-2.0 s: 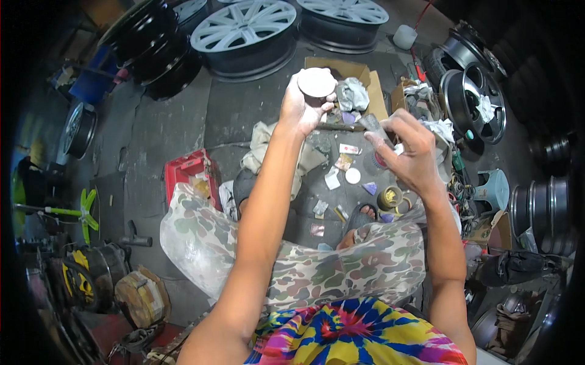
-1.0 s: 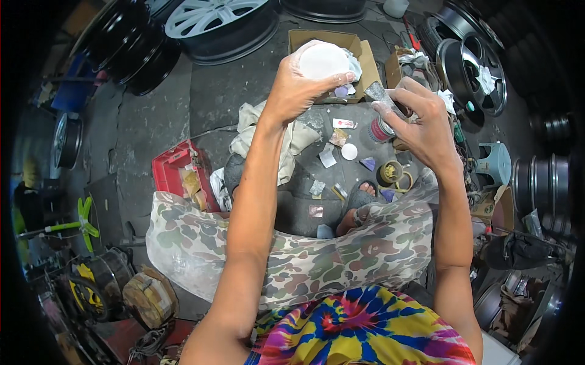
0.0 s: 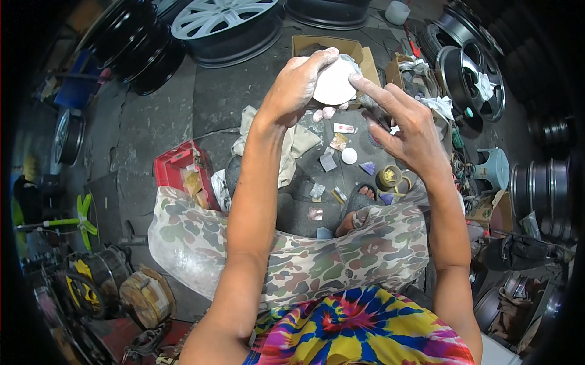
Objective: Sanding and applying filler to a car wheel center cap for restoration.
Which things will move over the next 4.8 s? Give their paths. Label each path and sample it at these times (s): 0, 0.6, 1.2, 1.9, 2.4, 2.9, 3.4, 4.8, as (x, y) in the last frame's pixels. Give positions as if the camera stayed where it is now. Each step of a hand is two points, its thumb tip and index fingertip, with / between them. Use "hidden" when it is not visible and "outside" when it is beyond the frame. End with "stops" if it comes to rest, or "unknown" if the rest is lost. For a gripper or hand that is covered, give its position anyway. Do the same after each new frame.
round white wheel center cap: (335, 81) (324, 63) (332, 65) (322, 49) (294, 46) (300, 151) (302, 163) (357, 73)
worn grey sandpaper piece: (370, 103) (390, 102) (399, 85) (384, 93) (380, 98) (383, 90) (392, 104) (385, 77)
left hand: (334, 50)/(348, 72) (307, 28)/(342, 48) (310, 30)/(347, 47) (286, 18)/(341, 40) (255, 34)/(302, 34) (304, 148)/(296, 145) (299, 176)/(293, 157) (367, 105)/(352, 45)
right hand: (374, 124)/(356, 76) (387, 108)/(382, 81) (395, 96)/(405, 78) (384, 101)/(392, 82) (379, 106)/(387, 80) (377, 97)/(378, 69) (387, 109)/(389, 87) (386, 86)/(391, 65)

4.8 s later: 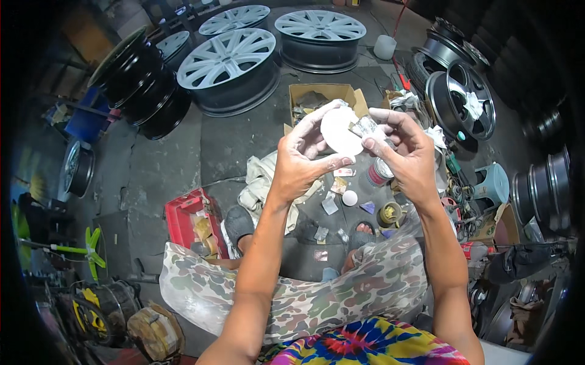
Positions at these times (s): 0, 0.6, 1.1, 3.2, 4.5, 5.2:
round white wheel center cap: (342, 130) (305, 120) (318, 176) (308, 144) (305, 146) (303, 146)
worn grey sandpaper piece: (367, 130) (429, 101) (363, 228) (334, 234) stops
folded tan-backed sandpaper piece: (342, 235) (342, 235) (342, 235) (322, 146) (296, 185) (302, 185)
left hand: (352, 160)/(336, 103) (276, 110)/(307, 100) (324, 169)/(323, 170) (271, 122)/(312, 123) (281, 144)/(301, 124) (271, 135)/(303, 125)
right hand: (368, 140)/(372, 118) (431, 114)/(428, 107) (357, 225)/(360, 224) (345, 149)/(322, 133) (313, 189)/(293, 181) (313, 177)/(296, 162)

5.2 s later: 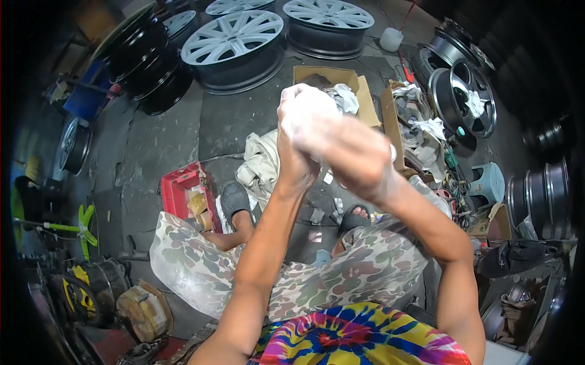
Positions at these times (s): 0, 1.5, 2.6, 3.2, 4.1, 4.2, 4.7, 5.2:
round white wheel center cap: (314, 109) (308, 107) (310, 110) (294, 104) (310, 110) (302, 107) (317, 116) (318, 118)
folded tan-backed sandpaper piece: (315, 137) (359, 133) (369, 102) (336, 158) (342, 134) (330, 149) (333, 106) (327, 96)
left hand: (284, 96)/(315, 90) (271, 80)/(307, 79) (272, 87)/(303, 79) (253, 87)/(291, 77) (272, 92)/(306, 84) (268, 91)/(303, 85) (286, 96)/(321, 90) (286, 97)/(318, 89)
right hand: (322, 137)/(308, 119) (347, 127)/(356, 107) (361, 103)/(359, 88) (331, 165)/(330, 145) (338, 140)/(329, 112) (326, 153)/(318, 125) (333, 127)/(326, 100) (326, 117)/(318, 97)

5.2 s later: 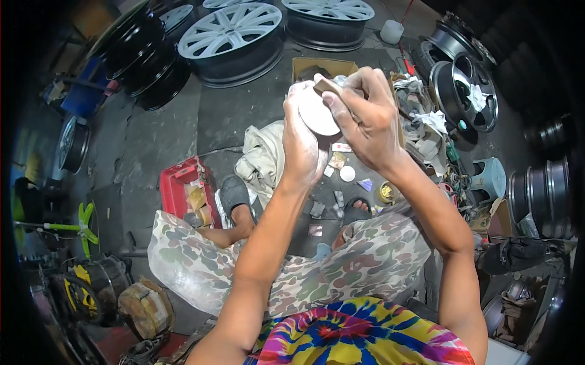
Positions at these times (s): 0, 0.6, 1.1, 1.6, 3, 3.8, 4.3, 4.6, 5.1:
round white wheel center cap: (318, 111) (320, 103) (316, 109) (319, 114) (305, 106) (304, 102) (293, 100) (300, 102) (296, 96)
folded tan-backed sandpaper piece: (328, 89) (316, 126) (318, 114) (329, 97) (362, 116) (334, 172) (331, 171) (342, 150) (328, 173)
left hand: (285, 89)/(318, 81) (296, 96)/(324, 85) (286, 90)/(319, 84) (290, 88)/(322, 82) (261, 76)/(300, 71) (258, 74)/(299, 72) (250, 73)/(290, 69) (255, 73)/(298, 69) (253, 70)/(293, 65)
right hand: (327, 111)/(318, 90) (322, 122)/(312, 102) (324, 119)/(316, 100) (330, 112)/(321, 91) (357, 117)/(367, 114) (333, 171)/(344, 164) (333, 171)/(342, 164) (342, 146)/(359, 147) (330, 169)/(344, 166)

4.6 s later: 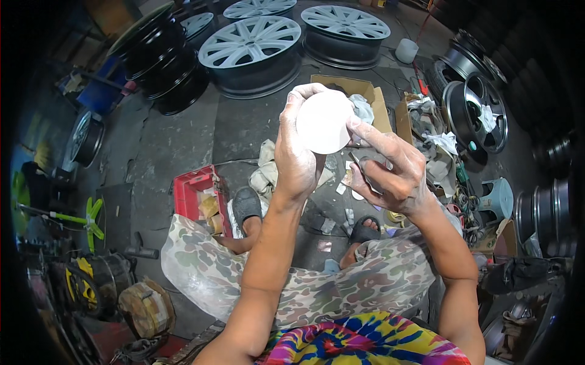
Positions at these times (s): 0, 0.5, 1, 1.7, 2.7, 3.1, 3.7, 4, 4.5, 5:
round white wheel center cap: (324, 122) (321, 117) (306, 98) (359, 111) (367, 113) (362, 120) (364, 126) stops
folded tan-backed sandpaper piece: (360, 170) (346, 191) (378, 172) (400, 152) (410, 145) stops
left hand: (284, 92)/(324, 91) (282, 88)/(319, 86) (262, 78)/(290, 65) (323, 103)/(342, 92) (379, 128)/(357, 91) (381, 131)/(363, 95) (360, 110)/(364, 100) (374, 131)/(369, 97) (363, 111)/(365, 104) (354, 116)/(364, 107)
right hand: (359, 166)/(375, 167) (348, 187)/(361, 185) (365, 163)/(375, 155) (391, 123)/(382, 124) (394, 124)/(386, 113) (389, 130)/(381, 120) (384, 132)/(380, 126) (390, 127)/(385, 123) (384, 136)/(383, 131) (391, 125)/(386, 125)

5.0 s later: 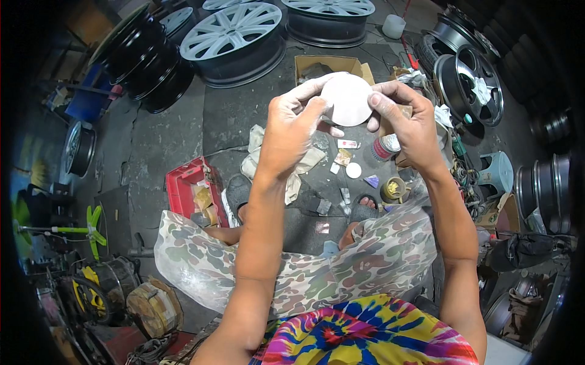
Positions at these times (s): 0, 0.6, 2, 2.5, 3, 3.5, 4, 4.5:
round white wheel center cap: (346, 99) (346, 82) (348, 81) (348, 83) (356, 92) (352, 102) (329, 82) (336, 85)
folded tan-backed sandpaper piece: (396, 119) (407, 108) (389, 115) (388, 115) (387, 114) (391, 113) (398, 123) (394, 113)
left hand: (329, 90)/(341, 80) (335, 93)/(330, 72) (345, 105)/(331, 77) (343, 105)/(330, 78) (348, 109)/(337, 82) (342, 116)/(336, 85) (311, 95)/(306, 70) (323, 106)/(313, 71)
right hand: (373, 97)/(367, 97) (386, 87)/(376, 73) (367, 104)/(361, 76) (367, 103)/(361, 77) (372, 106)/(359, 79) (377, 111)/(357, 80) (377, 125)/(357, 97) (381, 112)/(364, 80)

